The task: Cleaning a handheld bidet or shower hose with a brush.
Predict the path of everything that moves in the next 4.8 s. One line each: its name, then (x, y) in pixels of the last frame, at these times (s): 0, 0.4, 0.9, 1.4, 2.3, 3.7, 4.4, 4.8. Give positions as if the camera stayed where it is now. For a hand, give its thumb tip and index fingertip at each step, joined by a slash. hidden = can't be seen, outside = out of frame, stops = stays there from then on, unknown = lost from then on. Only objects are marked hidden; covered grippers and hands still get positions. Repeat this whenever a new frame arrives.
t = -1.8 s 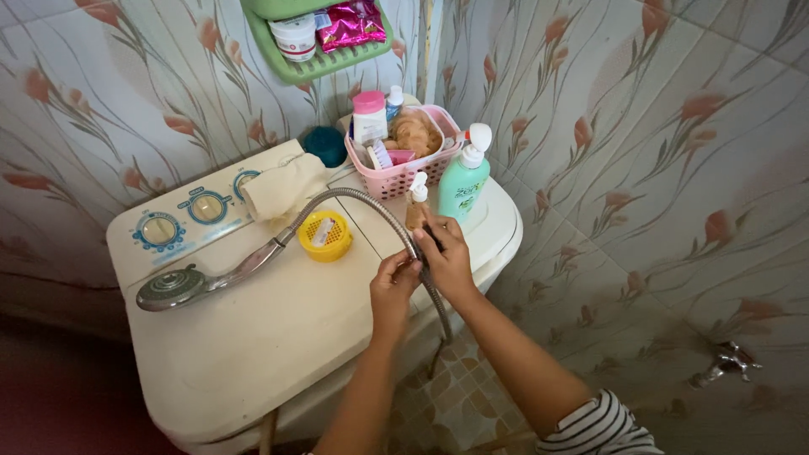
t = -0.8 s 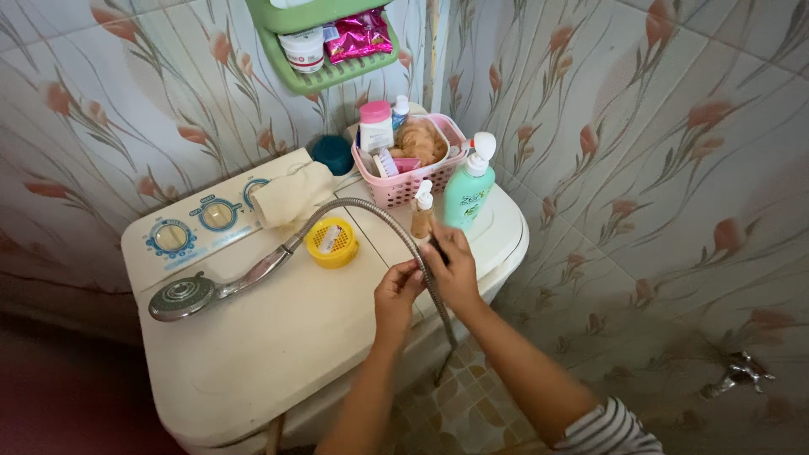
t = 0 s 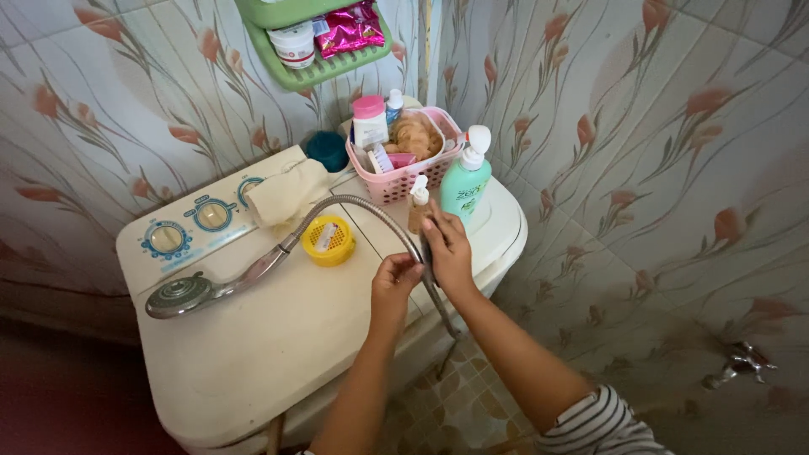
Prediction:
chrome shower hose with shower head: (374, 210) (378, 213) (379, 216) (377, 214) (371, 217) (370, 238) (382, 220) (372, 205)
black scrub brush: (426, 254) (442, 272) (434, 284) (427, 252) (421, 251) (455, 311) (490, 326) (480, 312)
left hand: (416, 266)/(415, 258) (416, 267)/(415, 255) (419, 267)/(413, 257) (408, 266)/(411, 254) (405, 269)/(406, 256) (407, 273)/(413, 263) (360, 221)/(365, 215) (312, 199)/(322, 194)
right hand: (428, 224)/(431, 202) (445, 243)/(446, 224) (440, 253)/(439, 236) (413, 250)/(417, 216) (408, 248)/(410, 221) (453, 288)/(456, 268) (488, 296)/(463, 292) (461, 294)/(444, 278)

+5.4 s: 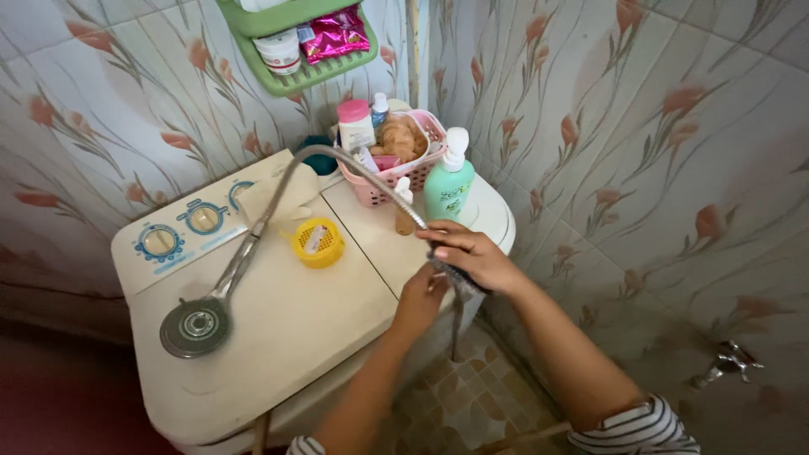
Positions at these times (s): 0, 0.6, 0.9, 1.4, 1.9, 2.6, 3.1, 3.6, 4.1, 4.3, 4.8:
chrome shower hose with shower head: (344, 157) (335, 168) (345, 170) (353, 167) (357, 165) (350, 163) (350, 165) (360, 160) (358, 172) (365, 172) (357, 174)
black scrub brush: (458, 273) (466, 241) (451, 247) (438, 234) (436, 224) (408, 211) (387, 221) (403, 250) (475, 251) (463, 245) (463, 273)
left hand: (450, 282)/(448, 264) (437, 259)/(434, 243) (434, 263)/(431, 238) (446, 270)/(444, 247) (449, 275)/(436, 241) (441, 272)/(426, 244) (434, 273)/(426, 253) (427, 275)/(424, 260) (413, 250)/(405, 236) (420, 251)/(411, 237) (412, 252)/(403, 240)
right hand: (437, 253)/(420, 237) (449, 237)/(456, 211) (432, 250)/(439, 212) (417, 243)/(424, 201) (416, 230)/(427, 184) (388, 220)/(397, 183) (368, 233)/(369, 188) (384, 263)/(384, 219) (459, 251)/(471, 227) (445, 243)/(470, 213) (446, 276)/(463, 252)

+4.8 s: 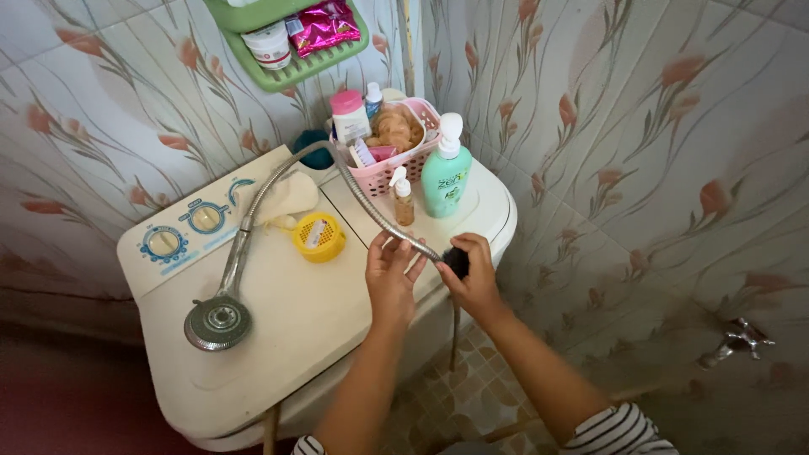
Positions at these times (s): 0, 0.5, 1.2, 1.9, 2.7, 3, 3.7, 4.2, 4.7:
chrome shower hose with shower head: (344, 168) (344, 173) (350, 169) (361, 172) (378, 153) (381, 132) (358, 133) (350, 136) (349, 135)
black scrub brush: (455, 262) (449, 270) (436, 262) (493, 289) (498, 284) (507, 265) (452, 229) (409, 205) (383, 220)
left hand: (404, 244)/(394, 232) (404, 251)/(393, 238) (416, 256)/(408, 241) (430, 237)/(421, 228) (476, 268)/(483, 247) (476, 261)/(471, 243) (449, 263)/(446, 249) (436, 274)/(427, 260) (420, 276)/(412, 265)
right hand: (439, 266)/(455, 241) (431, 276)/(444, 247) (420, 271)/(431, 239) (476, 290)/(480, 273) (491, 262)/(478, 250) (511, 237)/(499, 224) (434, 231)/(444, 201) (393, 227)/(386, 186) (379, 248)/(355, 215)

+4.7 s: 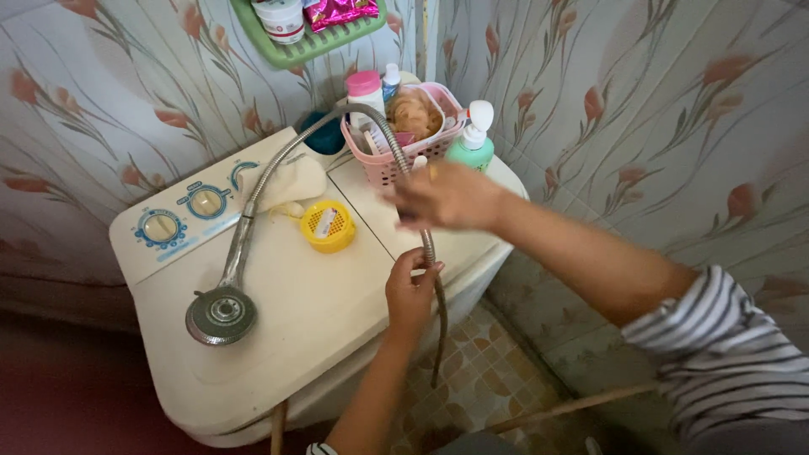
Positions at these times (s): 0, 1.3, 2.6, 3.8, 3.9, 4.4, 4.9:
black scrub brush: (410, 205) (390, 173) (402, 242) (393, 242) (397, 272) (402, 258) (393, 208)
left hand: (440, 264)/(431, 252) (430, 276)/(421, 273) (407, 277)/(399, 259) (401, 279)/(399, 261) (400, 278)/(394, 261) (408, 277)/(406, 266) (419, 276)/(412, 264)
right hand: (404, 233)/(381, 199) (383, 191)/(374, 158) (396, 269)/(384, 233) (384, 265)/(372, 229) (387, 291)/(369, 262) (395, 280)/(379, 247) (389, 229)/(386, 211)

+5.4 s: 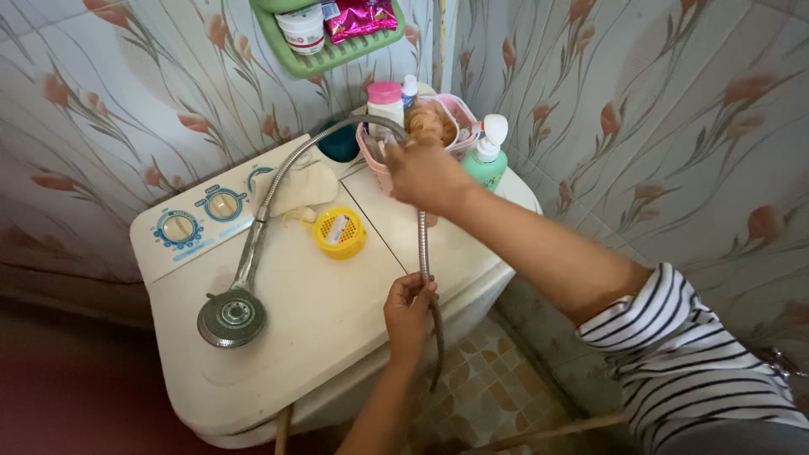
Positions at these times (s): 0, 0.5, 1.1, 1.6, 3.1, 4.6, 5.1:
chrome shower hose with shower head: (389, 124) (396, 120) (394, 123) (394, 123) (402, 85) (429, 88) (439, 105)
black scrub brush: (402, 174) (419, 192) (423, 191) (423, 252) (481, 245) (428, 198) (501, 248)
left hand: (431, 284)/(426, 278) (427, 284)/(424, 276) (423, 284)/(427, 272) (428, 284)/(432, 286) (459, 256)/(461, 240) (440, 270)/(436, 259) (462, 284)/(459, 272)
right hand: (419, 189)/(413, 178) (408, 211)/(408, 185) (404, 204)/(411, 169) (412, 265)/(407, 231) (468, 251)/(461, 234) (409, 214)/(411, 181) (476, 258)/(485, 223)

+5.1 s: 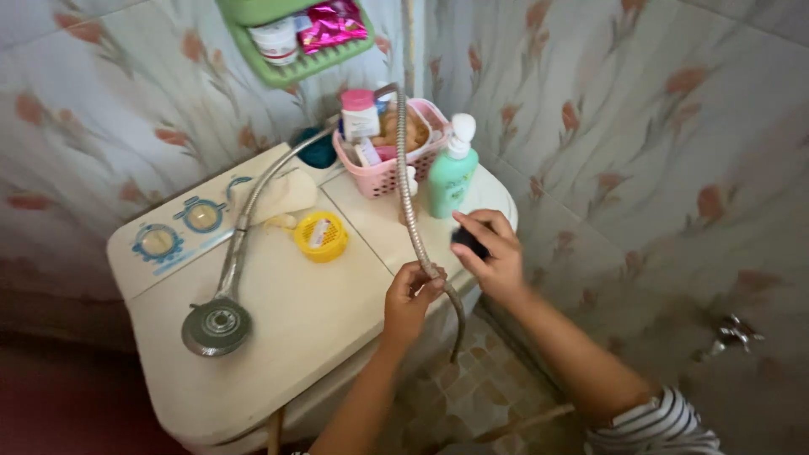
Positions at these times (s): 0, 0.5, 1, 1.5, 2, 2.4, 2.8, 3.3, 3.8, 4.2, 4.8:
chrome shower hose with shower head: (401, 111) (393, 114) (289, 113) (330, 214) (383, 209) (431, 239) (419, 291) (444, 322) (456, 323) (446, 316) (396, 272)
black scrub brush: (470, 241) (511, 280) (481, 289) (515, 320) (552, 362) (567, 365) (540, 355) (534, 355) (532, 354) (525, 360) (520, 362)
left hand: (438, 281)/(434, 269) (447, 251)/(442, 236) (411, 205)/(399, 195) (500, 323)/(495, 311) (520, 357)/(518, 352) (553, 383)/(544, 369) (546, 376)/(528, 365) (535, 375)/(519, 364) (535, 373)/(518, 371) (527, 375)/(512, 373) (521, 377)/(506, 373)
right hand: (448, 253)/(453, 218) (493, 287)/(495, 259) (461, 295)/(466, 261) (501, 319)/(503, 305) (560, 343)/(571, 325) (581, 366)/(589, 344) (613, 410)/(610, 397) (601, 453)/outside outside outside outside

